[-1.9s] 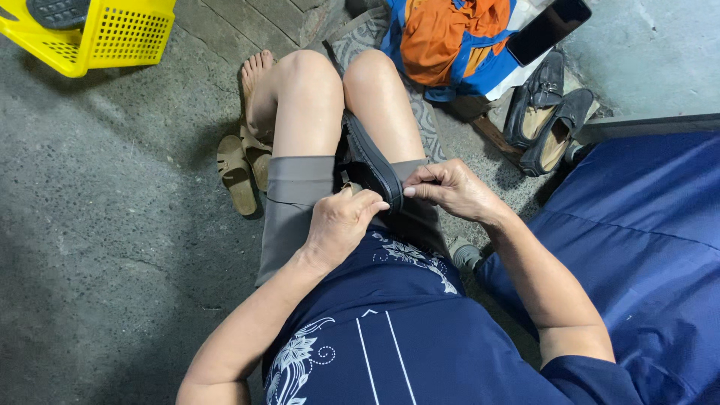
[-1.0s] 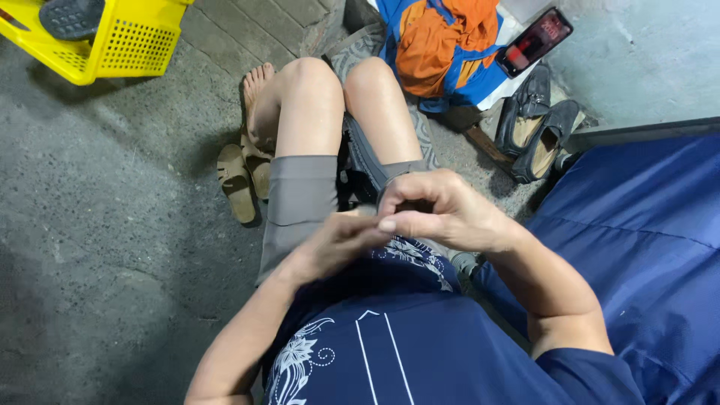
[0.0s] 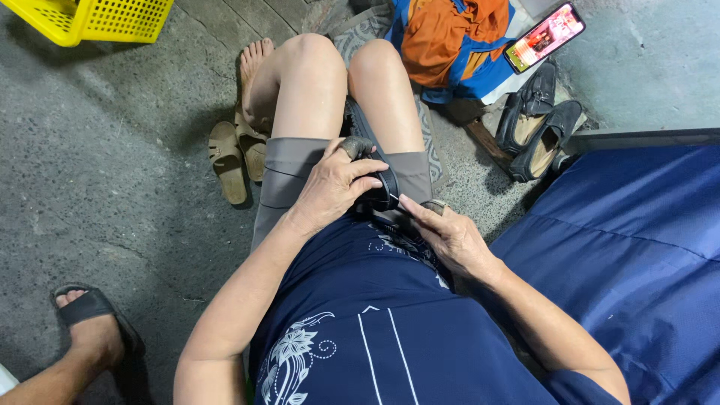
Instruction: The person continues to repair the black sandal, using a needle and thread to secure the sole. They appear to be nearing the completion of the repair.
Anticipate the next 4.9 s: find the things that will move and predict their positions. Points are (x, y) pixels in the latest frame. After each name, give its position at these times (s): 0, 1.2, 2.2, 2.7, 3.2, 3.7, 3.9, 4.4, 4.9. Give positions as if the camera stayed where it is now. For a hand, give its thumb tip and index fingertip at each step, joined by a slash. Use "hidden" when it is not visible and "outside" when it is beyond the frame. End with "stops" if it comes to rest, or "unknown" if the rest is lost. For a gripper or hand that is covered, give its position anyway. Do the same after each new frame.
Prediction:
black sandal: (374, 166) (368, 147) (370, 154) (376, 157) (380, 151) stops
black thread: (288, 175) (288, 175) (295, 199) (291, 201) (292, 199) (288, 199) (291, 199) stops
left hand: (378, 181)/(383, 166) (391, 181)/(392, 172) (403, 220)/(407, 214) (377, 210)/(375, 198) (403, 196)/(395, 189) (365, 178)/(369, 172) (388, 211)/(372, 194) (389, 213)/(379, 222) (388, 202)/(393, 211)
right hand: (411, 224)/(399, 197) (425, 208)/(393, 196) (425, 219)/(402, 198) (427, 218)/(401, 198) (504, 216)/(467, 199) (410, 200)/(409, 199) (413, 207)/(416, 211) (395, 187)/(395, 194) (408, 206)/(404, 201)

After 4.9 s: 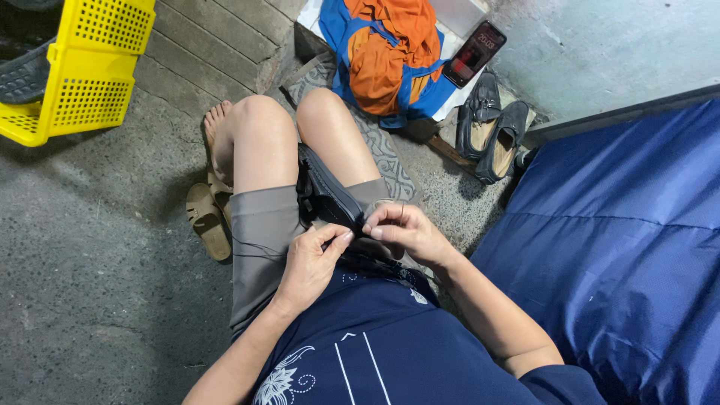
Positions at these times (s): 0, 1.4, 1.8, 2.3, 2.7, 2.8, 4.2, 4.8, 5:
black sandal: (328, 191) (328, 193) (327, 193) (321, 192) (322, 194) (323, 194) (313, 209) (322, 203) (324, 201)
black thread: (261, 250) (259, 241) (259, 242) (337, 226) (256, 233) (257, 235) (240, 245) stops
left hand: (348, 233)/(354, 240) (349, 234)/(341, 209) (352, 225)/(347, 231) (316, 224)/(318, 230) (339, 226)/(337, 232) (339, 230)/(335, 235) (317, 215)/(320, 198) (341, 215)/(341, 201) (343, 215)/(343, 201)
right hand: (368, 234)/(364, 229) (395, 210)/(381, 177) (365, 215)/(366, 214) (362, 216)/(365, 217) (360, 224)/(364, 225) (359, 227)/(363, 227) (382, 250)/(369, 227) (392, 241)/(368, 224) (398, 235)/(369, 220)

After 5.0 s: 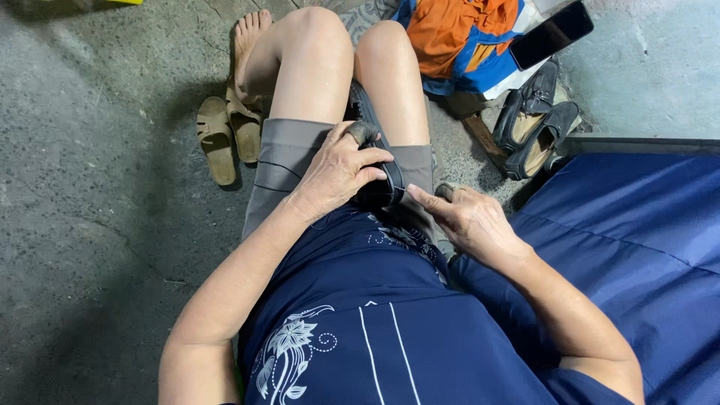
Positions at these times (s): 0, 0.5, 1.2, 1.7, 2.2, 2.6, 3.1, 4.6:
black sandal: (376, 153) (377, 147) (370, 141) (372, 143) (370, 143) (369, 145) (380, 138) (369, 146)
stitching awl needle: (407, 192) (410, 194) (400, 201) (393, 207) (394, 204) (394, 202) hidden hidden
black thread: (279, 177) (279, 177) (279, 177) (279, 177) (288, 191) (287, 190) (298, 180) (289, 186)
left hand: (384, 174)/(389, 158) (391, 177)/(395, 162) (388, 176)/(390, 162) (382, 210)/(375, 203) (397, 245)/(407, 243) (379, 212)/(378, 201) (410, 192)/(395, 186) (384, 204)/(383, 206)
right hand: (437, 210)/(412, 186) (451, 207)/(418, 192) (417, 208)/(390, 192) (427, 222)/(403, 205) (420, 217)/(403, 204) (419, 217)/(401, 201) (504, 223)/(458, 202) (414, 195)/(418, 202)

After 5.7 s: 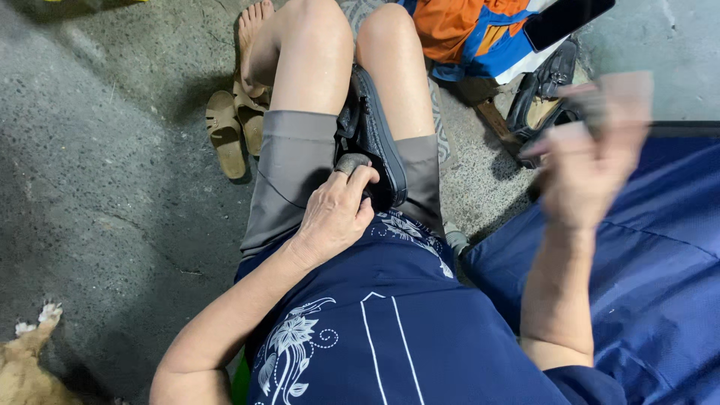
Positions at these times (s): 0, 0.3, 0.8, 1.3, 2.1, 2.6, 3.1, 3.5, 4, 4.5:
stitching awl needle: (533, 158) hidden hidden hidden (409, 192) (400, 191) (407, 193) (404, 191) (401, 190) (398, 188)
black thread: (283, 196) (284, 199) (347, 180) (283, 193) (304, 207) (266, 191) (266, 191) (266, 191) (266, 191) (273, 201)
left hand: (364, 201)/(374, 179) (387, 198)/(382, 189) (314, 146)/(318, 166) (381, 194)/(374, 198) (174, 248)/(166, 260) (355, 174)/(366, 158) (388, 175)/(392, 161) (387, 178)/(391, 163) (390, 177)/(389, 158) (377, 218)/(374, 217)
right hand: (555, 132)/(627, 75) (409, 194)/(412, 186) (404, 188)/(407, 189) (396, 192)/(400, 195) (432, 211)/(408, 188) (429, 212)/(396, 183) (451, 205)/(410, 183) (446, 200)/(406, 186) (414, 211)/(390, 194) (427, 206)/(408, 190)

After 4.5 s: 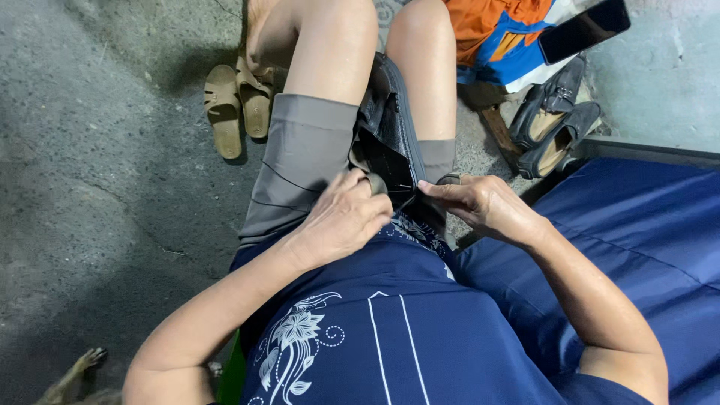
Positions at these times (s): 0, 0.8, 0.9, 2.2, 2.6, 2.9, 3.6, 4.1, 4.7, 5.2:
stitching awl needle: (411, 188) (416, 189) hidden hidden (439, 220) (473, 203) (542, 169) hidden hidden hidden
black thread: (288, 189) (289, 191) (292, 188) (294, 183) (296, 190) (296, 190) (401, 186) (386, 110) (376, 110) (385, 103)
left hand: (390, 217)/(387, 215) (402, 186)/(393, 174) (420, 178)/(409, 170) (399, 204)/(391, 201) (394, 189)/(397, 191) (416, 188)/(416, 186) (383, 186)/(378, 194) (404, 188)/(397, 191) (326, 169)/(321, 173) (398, 208)/(402, 215)
right hand: (438, 209)/(421, 192) (454, 214)/(423, 187) (468, 212)/(428, 186) (412, 175)/(413, 186) (444, 177)/(439, 175) (411, 197)/(407, 175) (574, 103)/(612, 84) (418, 182)/(422, 178) (428, 190)/(425, 192) (422, 170)/(420, 171)

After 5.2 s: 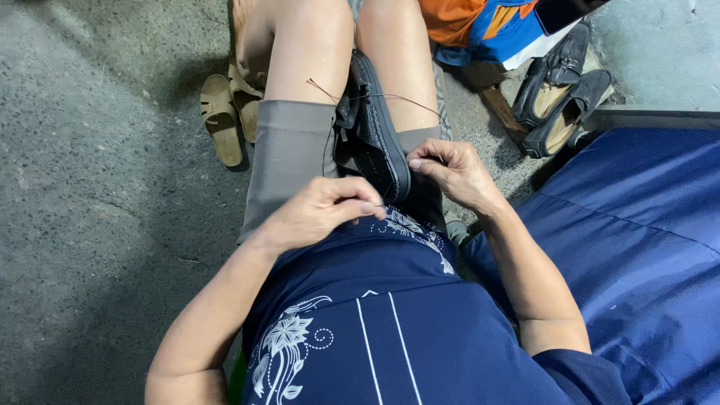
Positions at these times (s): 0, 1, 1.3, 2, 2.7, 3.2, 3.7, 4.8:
black sandal: (374, 128) (374, 128) (374, 128) (373, 129) (375, 122) (371, 117) stops
black thread: (362, 99) (345, 173) (285, 182) (268, 176) (268, 176) (268, 176) (268, 176) (278, 180)
left hand: (380, 207)/(385, 214) (255, 195)/(246, 199) (364, 206)/(373, 205) (381, 162)/(390, 145) (389, 168)/(393, 151) (389, 168)/(393, 154) (387, 167)/(392, 154) (385, 208)/(391, 202)
right hand: (411, 163)/(410, 164) (435, 181)/(438, 187) (372, 226)/(361, 202) (424, 208)/(414, 177) (446, 204)/(414, 174) (443, 191)/(408, 182) (424, 196)/(391, 185) (416, 214)/(390, 192)

